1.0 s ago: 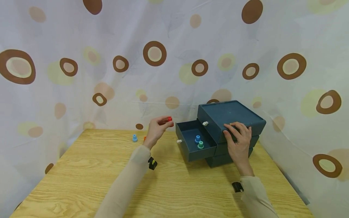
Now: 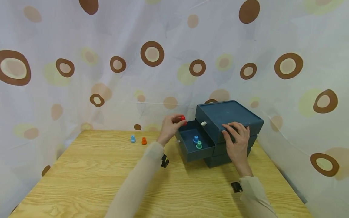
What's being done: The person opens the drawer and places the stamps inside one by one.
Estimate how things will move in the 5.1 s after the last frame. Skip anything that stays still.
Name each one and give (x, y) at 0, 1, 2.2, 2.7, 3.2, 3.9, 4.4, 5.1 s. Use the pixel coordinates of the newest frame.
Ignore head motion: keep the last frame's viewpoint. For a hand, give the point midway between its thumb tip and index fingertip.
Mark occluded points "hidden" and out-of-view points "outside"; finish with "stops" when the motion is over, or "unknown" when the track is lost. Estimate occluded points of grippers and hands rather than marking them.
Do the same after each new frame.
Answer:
red stamp: (183, 120) (190, 125) (190, 137) stops
left hand: (190, 119) (196, 122) (196, 126) (195, 124) (190, 122) (182, 128) (183, 134) (184, 140)

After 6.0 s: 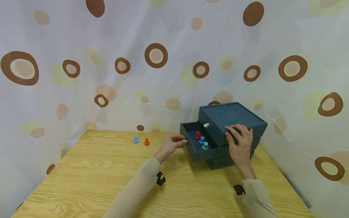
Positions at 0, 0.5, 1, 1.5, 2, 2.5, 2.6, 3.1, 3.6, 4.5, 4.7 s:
dark blue middle drawer with white knob: (198, 142) (202, 141) (203, 141) (205, 140) stops
dark blue bottom drawer with white knob: (210, 163) (210, 163) (210, 163) (210, 163) (210, 163) (210, 163) (210, 163) (210, 163) (210, 163) (206, 152) (207, 152)
left hand: (190, 139) (195, 138) (199, 137) (204, 136) (206, 136) (206, 137) (206, 136) (206, 137) (206, 141) (206, 147) (205, 147)

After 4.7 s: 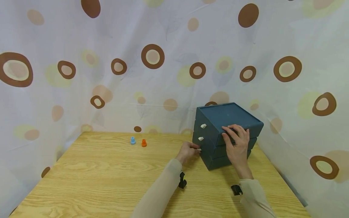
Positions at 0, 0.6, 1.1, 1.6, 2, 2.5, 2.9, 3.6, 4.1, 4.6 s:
dark blue bottom drawer with white knob: (203, 153) (200, 152) (197, 153) (195, 153) (193, 154) (191, 154) stops
left hand: (202, 148) (198, 148) (193, 149) (188, 150) (186, 150) (182, 151) (181, 152) (179, 152) (175, 148) (167, 144)

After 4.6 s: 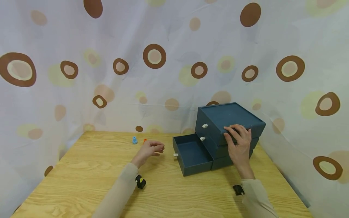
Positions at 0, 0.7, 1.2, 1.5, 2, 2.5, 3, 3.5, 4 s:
left hand: (169, 144) (156, 139) (149, 136) (143, 134) (140, 135) (141, 137) (142, 139) (141, 140) (141, 137)

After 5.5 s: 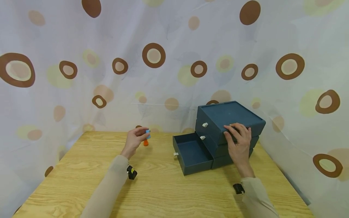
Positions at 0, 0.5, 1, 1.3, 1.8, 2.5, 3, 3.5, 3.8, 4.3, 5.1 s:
light blue stamp: (148, 134) (154, 135) (159, 136) (163, 135) (171, 137) (180, 138) (186, 141) (193, 144) (197, 146) (199, 150) (198, 157)
left hand: (154, 130) (159, 132) (164, 132) (169, 132) (176, 133) (185, 134) (191, 137) (198, 141) (201, 143) (204, 147) (204, 149)

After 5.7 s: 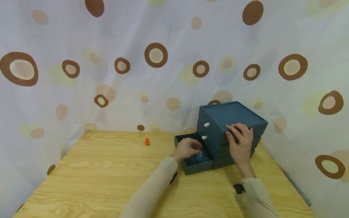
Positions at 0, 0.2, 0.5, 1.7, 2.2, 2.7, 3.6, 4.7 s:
left hand: (205, 149) (204, 147) (201, 146) (184, 139) (177, 139) (168, 139) (152, 138) (152, 138)

